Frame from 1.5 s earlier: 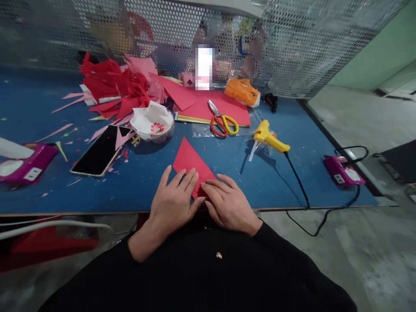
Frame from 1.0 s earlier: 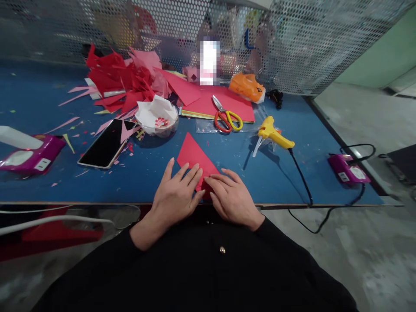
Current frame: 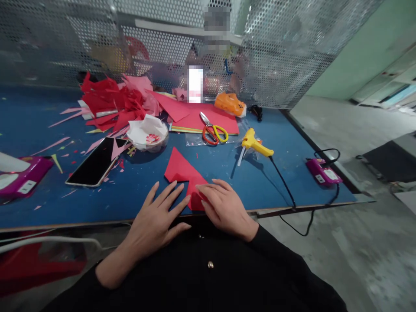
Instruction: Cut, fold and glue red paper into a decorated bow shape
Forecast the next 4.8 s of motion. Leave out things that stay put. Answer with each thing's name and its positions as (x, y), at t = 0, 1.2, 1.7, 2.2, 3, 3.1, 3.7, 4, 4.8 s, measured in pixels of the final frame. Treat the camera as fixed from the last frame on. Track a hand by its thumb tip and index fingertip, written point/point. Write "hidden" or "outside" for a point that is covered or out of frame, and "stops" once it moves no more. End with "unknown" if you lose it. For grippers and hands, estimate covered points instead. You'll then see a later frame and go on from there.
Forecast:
yellow hot glue gun: (254, 143) hidden (216, 179) (207, 187) stops
left hand: (189, 223)/(190, 199) (183, 190)/(186, 187) (178, 174)/(179, 173) stops

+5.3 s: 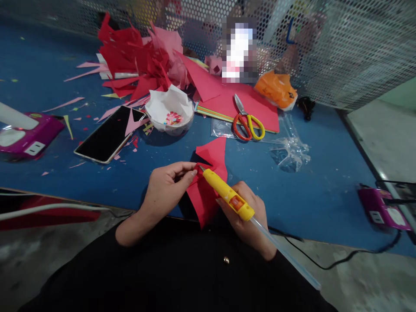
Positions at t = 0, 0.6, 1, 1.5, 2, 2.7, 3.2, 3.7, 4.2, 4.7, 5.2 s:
yellow hot glue gun: (229, 195) (248, 191) (250, 197) (248, 197) (246, 195) (250, 194) (263, 174) (264, 174) (266, 174) stops
left hand: (198, 171)/(200, 167) (195, 178)/(202, 175) (195, 195)/(201, 181) (202, 212)/(202, 186) (208, 225)/(203, 186) (205, 220)/(203, 188) (205, 219)/(203, 189) (208, 227)/(210, 189) (202, 219)/(205, 181) (207, 207)/(213, 177) (208, 216)/(216, 188)
right hand: (220, 198)/(226, 200) (235, 195)/(238, 196) (240, 201)/(243, 202) (239, 202)/(243, 204) (238, 200)/(241, 202) (242, 197)/(244, 207) (265, 171)/(246, 174) (266, 172)/(249, 177) (266, 173)/(253, 178) stops

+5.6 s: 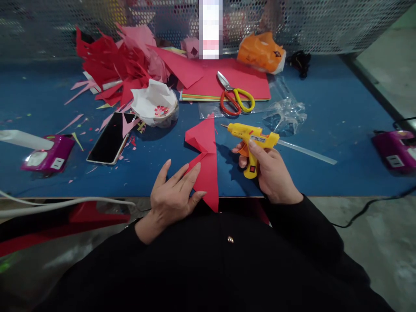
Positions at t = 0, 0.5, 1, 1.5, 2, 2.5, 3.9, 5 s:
folded red paper: (207, 159) (207, 159) (207, 159) (205, 159) (195, 154) (203, 151) (221, 141) (210, 158)
yellow hot glue gun: (253, 140) (252, 141) (252, 141) (253, 144) (266, 142) (293, 132) (282, 135) (260, 145)
left hand: (206, 191)/(206, 163) (201, 188)/(195, 159) (205, 188)/(203, 161) (203, 143)/(185, 150) (186, 139)/(186, 143) (207, 143)/(212, 141) (228, 135)/(226, 131) (220, 184)/(229, 177)
right hand: (248, 139)/(241, 147) (248, 139)/(241, 147) (247, 139)/(240, 148) (248, 141)/(241, 152) (259, 140)/(251, 148) (276, 137)/(264, 142) (277, 131)/(265, 140) (252, 146)/(245, 153)

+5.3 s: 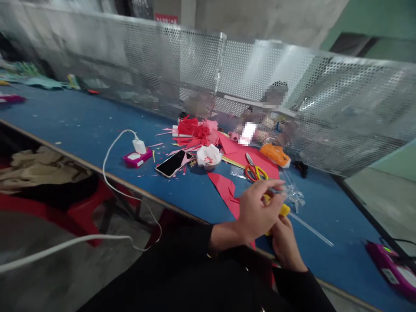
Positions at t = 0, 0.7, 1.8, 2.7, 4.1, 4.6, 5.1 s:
yellow hot glue gun: (278, 206) (274, 203) (267, 214) (267, 214) (267, 213) (273, 205) (272, 204)
left hand: (279, 193)/(282, 185) (248, 196)/(247, 193) (240, 190)/(244, 193) (240, 190)/(243, 194) (241, 188)/(243, 192) (241, 192)/(243, 196) (234, 199)/(241, 199)
right hand: (262, 205)/(260, 208) (269, 202)/(263, 204) (258, 216)/(256, 214) (257, 216)/(257, 219) (257, 215)/(257, 219) (264, 206)/(261, 220) (265, 205)/(264, 223)

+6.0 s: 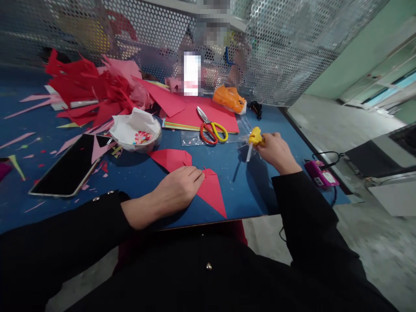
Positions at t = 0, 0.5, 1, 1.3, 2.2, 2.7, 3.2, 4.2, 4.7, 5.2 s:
left hand: (199, 183)/(203, 178) (196, 188)/(203, 178) (194, 189)/(203, 177) (194, 186)/(199, 171) (196, 213)/(199, 176) (196, 213)/(199, 177) (196, 212)/(198, 176) (198, 207)/(199, 176) stops
right hand: (255, 143)/(257, 144) (210, 187)/(204, 168) (203, 198)/(203, 175) (204, 197)/(204, 175) (213, 187)/(208, 171) (206, 193)/(204, 174) (211, 190)/(208, 169) (210, 169)/(209, 165) (205, 166)/(205, 169) (169, 123)/(165, 122)

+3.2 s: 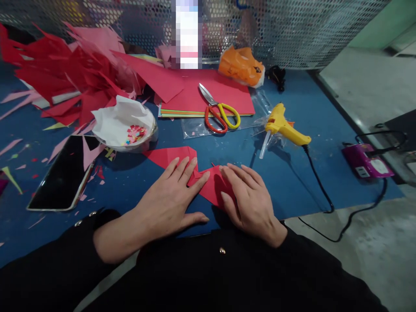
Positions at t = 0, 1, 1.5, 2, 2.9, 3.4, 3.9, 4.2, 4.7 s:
folded red paper: (198, 179) (198, 179) (198, 179) (198, 179) (198, 179) (198, 179) (198, 180) (199, 181) (197, 196)
left hand: (207, 217)/(206, 175) (208, 212)/(207, 175) (208, 211)/(206, 173) (207, 214)/(207, 174) (207, 210)/(200, 172) (206, 208)/(200, 171) (187, 166)/(187, 148) (188, 165)/(180, 146) (168, 179)/(169, 165)
right hand: (222, 195)/(217, 170) (220, 168)/(218, 162) (213, 162)/(213, 164) (163, 112)/(159, 111) (203, 208)/(204, 177) (198, 204)/(201, 174) (216, 194)/(223, 161) (231, 195)/(229, 167) (221, 207)/(220, 185)

